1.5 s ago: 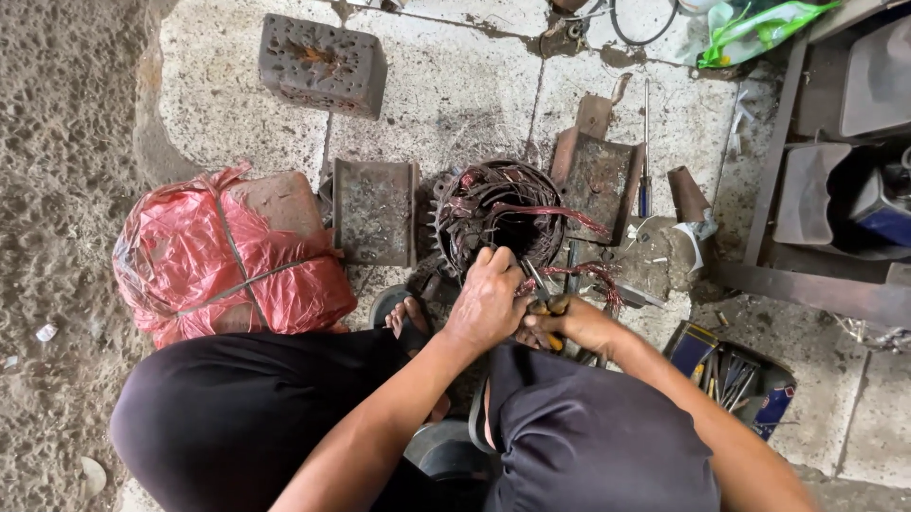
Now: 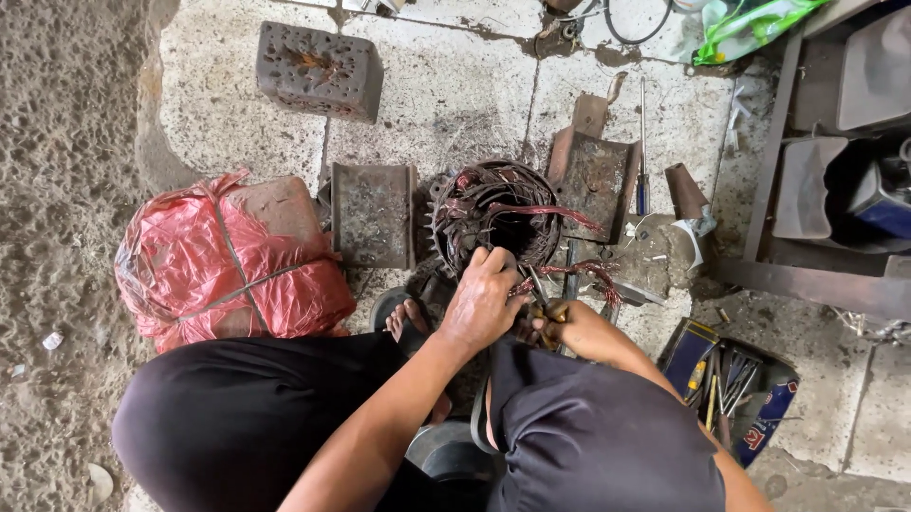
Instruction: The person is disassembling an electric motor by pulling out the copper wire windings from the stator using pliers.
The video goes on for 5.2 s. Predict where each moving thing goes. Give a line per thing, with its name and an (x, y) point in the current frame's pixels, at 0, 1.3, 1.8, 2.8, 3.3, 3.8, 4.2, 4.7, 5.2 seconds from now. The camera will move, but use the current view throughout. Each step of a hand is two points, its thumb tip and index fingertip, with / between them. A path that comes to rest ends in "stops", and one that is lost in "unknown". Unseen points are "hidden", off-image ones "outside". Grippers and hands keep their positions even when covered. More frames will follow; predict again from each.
left hand: (525, 301)/(515, 287) (525, 309)/(519, 290) (514, 310)/(508, 292) (525, 302)/(515, 293) (515, 306)/(506, 296) (521, 298)/(511, 294) (527, 293)/(514, 287) (525, 272)/(518, 266) (523, 286)/(511, 276)
right hand: (531, 321)/(539, 337) (515, 323)/(526, 330) (518, 308)/(531, 310) (532, 326)/(539, 332) (518, 317)/(533, 320) (534, 336)/(549, 346) (509, 345)/(531, 331) (517, 344)/(517, 338) (520, 355)/(518, 351)

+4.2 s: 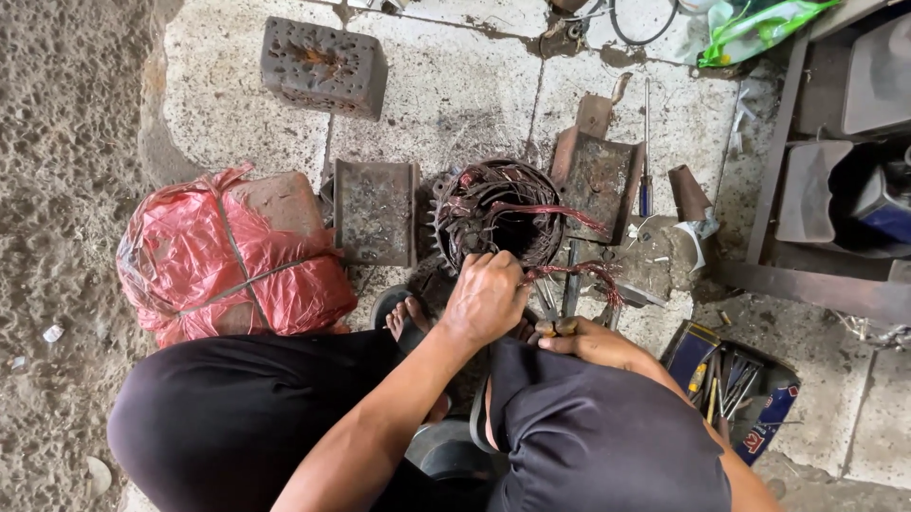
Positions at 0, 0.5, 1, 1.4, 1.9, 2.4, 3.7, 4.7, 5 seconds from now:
yellow-handled pliers: (552, 317) (552, 316) (545, 319) (597, 339) (568, 327) (568, 327) hidden hidden hidden
bundle of copper wire: (575, 272) (575, 272) (575, 272) (575, 272) (575, 272) (552, 268) (568, 273) stops
left hand: (527, 293)/(514, 287) (526, 272)/(519, 266) (524, 286)/(512, 276) (525, 277)/(514, 271) (522, 276)/(514, 270) (523, 278)/(516, 270) (526, 313)/(515, 295) (532, 275)/(516, 292) (532, 275)/(516, 292)
right hand: (509, 345)/(531, 331) (517, 344)/(517, 338) (520, 355)/(518, 351) (575, 363)/(593, 355) (604, 309)/(625, 327) (553, 284)/(559, 265) (537, 296)/(536, 293) (555, 277)/(555, 277) (546, 273)/(544, 272)

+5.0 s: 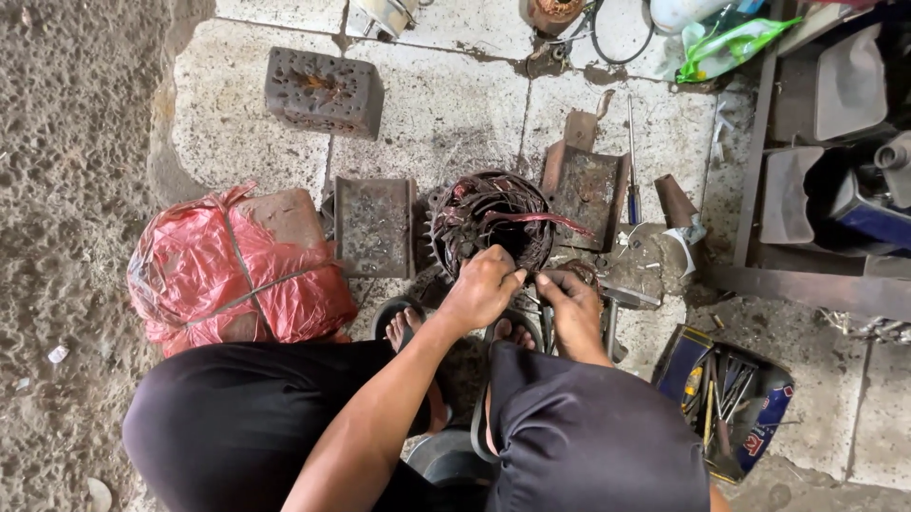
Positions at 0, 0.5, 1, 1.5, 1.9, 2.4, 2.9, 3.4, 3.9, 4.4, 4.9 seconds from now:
yellow-handled pliers: hidden hidden (559, 319) (570, 314) (573, 320) (577, 327) (541, 337) (533, 317) (533, 309) (525, 312) (522, 302)
left hand: (524, 275)/(509, 293) (524, 288)/(507, 295) (528, 306)/(508, 298) (520, 293)/(503, 289) (524, 280)/(527, 271) (520, 282)/(510, 271) (522, 277)/(517, 274) (520, 281)/(518, 281) (523, 292)/(521, 285) (507, 297)/(506, 288) (507, 306)/(502, 289)
right hand: (537, 273)/(535, 272) (561, 284)/(556, 280) (560, 291)/(556, 286) (600, 359)/(613, 353) (565, 340)/(571, 302) (566, 341)/(572, 328) (535, 354)/(544, 362) (535, 319)/(505, 318) (508, 329)/(505, 328) (496, 336)/(508, 337) (511, 318)/(519, 310)

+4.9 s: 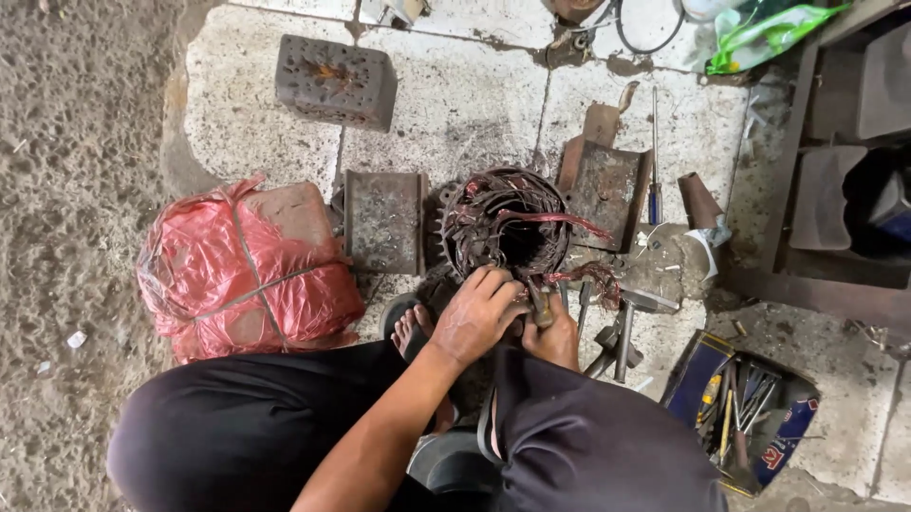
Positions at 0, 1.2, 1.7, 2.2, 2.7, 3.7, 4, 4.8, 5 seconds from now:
yellow-handled pliers: (539, 302) (540, 301) (552, 314) (547, 310) (558, 326) hidden hidden (579, 342) (579, 342)
bundle of copper wire: (579, 272) (579, 272) (579, 272) (579, 272) (579, 272) (552, 286) (551, 284) (544, 267) (533, 253)
left hand: (525, 307)/(520, 289) (518, 302)/(516, 297) (537, 302)/(523, 295) (530, 312)/(515, 296) (544, 312)/(516, 308) (539, 316)/(513, 311) (544, 314)/(524, 303) (529, 285)/(515, 296) (520, 268)/(512, 288)
right hand: (527, 317)/(536, 309) (521, 310)/(531, 309) (521, 330)/(527, 335) (515, 323)/(532, 333) (527, 342)/(555, 356) (555, 308)/(555, 301) (558, 295)/(554, 288) (584, 305)/(570, 300) (590, 298)/(579, 292)

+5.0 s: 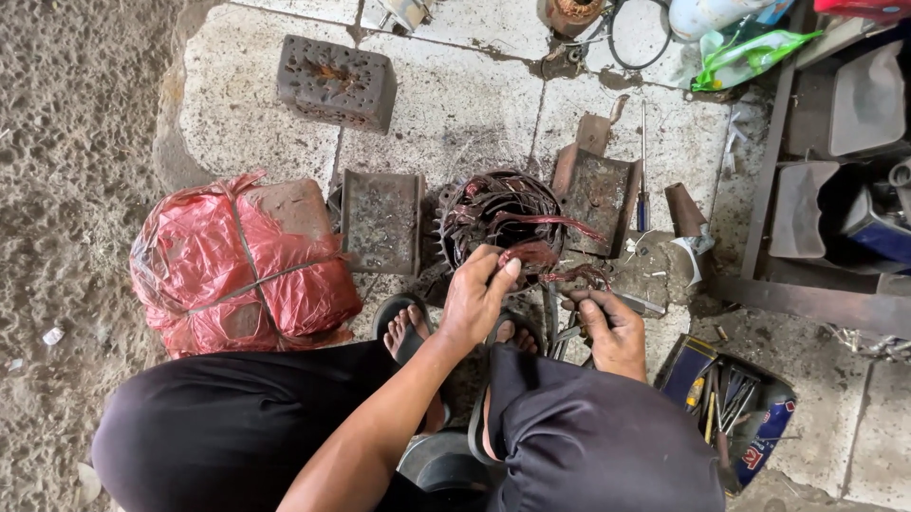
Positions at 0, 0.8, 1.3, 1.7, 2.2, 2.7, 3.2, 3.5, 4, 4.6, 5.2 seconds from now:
bundle of copper wire: (528, 253) (512, 227) (512, 227) (508, 228) (517, 225) (535, 230) (545, 235) (519, 226) (553, 238) (537, 226) (530, 226)
left hand: (517, 266)/(508, 286) (493, 237)/(508, 262) (486, 236)/(504, 259) (482, 238)/(499, 260) (496, 233)/(507, 243) (515, 254)/(519, 247) (526, 274)/(517, 248) (517, 260)/(523, 251) (525, 277)/(529, 281) (530, 261)/(531, 281) (524, 255)/(520, 250)
right hand: (583, 298)/(572, 291) (542, 312)/(535, 304) (526, 325)/(521, 318) (572, 275)/(559, 281) (607, 284)/(597, 281) (605, 282)/(604, 270) (610, 252)/(607, 241) (687, 214)/(701, 193) (530, 258)/(535, 248) (544, 230)/(548, 228) (528, 239)/(532, 231)

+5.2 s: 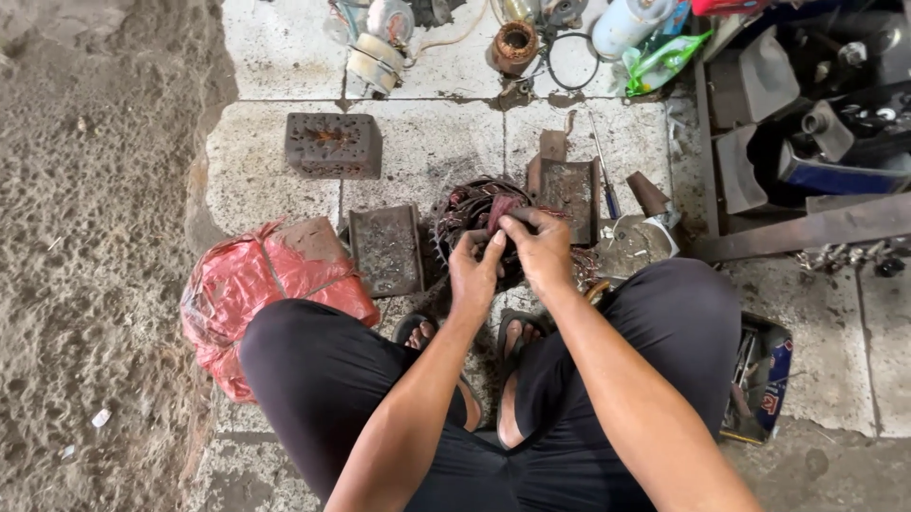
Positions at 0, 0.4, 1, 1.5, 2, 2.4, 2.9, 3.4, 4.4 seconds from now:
bundle of copper wire: (501, 213) (495, 213) (487, 209) (473, 207) (477, 205) (480, 208) (481, 209) (484, 209) (493, 206)
left hand: (500, 235)/(497, 234) (493, 231)/(493, 232) (488, 228)/(491, 231) (485, 224)/(489, 229) (487, 223)/(490, 229) (492, 221)/(493, 229) (492, 222)/(492, 226) (494, 224)/(494, 229) (500, 225)/(500, 229)
right hand: (499, 220)/(502, 214) (508, 216)/(506, 210) (504, 216)/(504, 212) (500, 217)/(503, 210) (511, 224)/(519, 216) (499, 219)/(505, 203) (518, 221)/(522, 211) stops

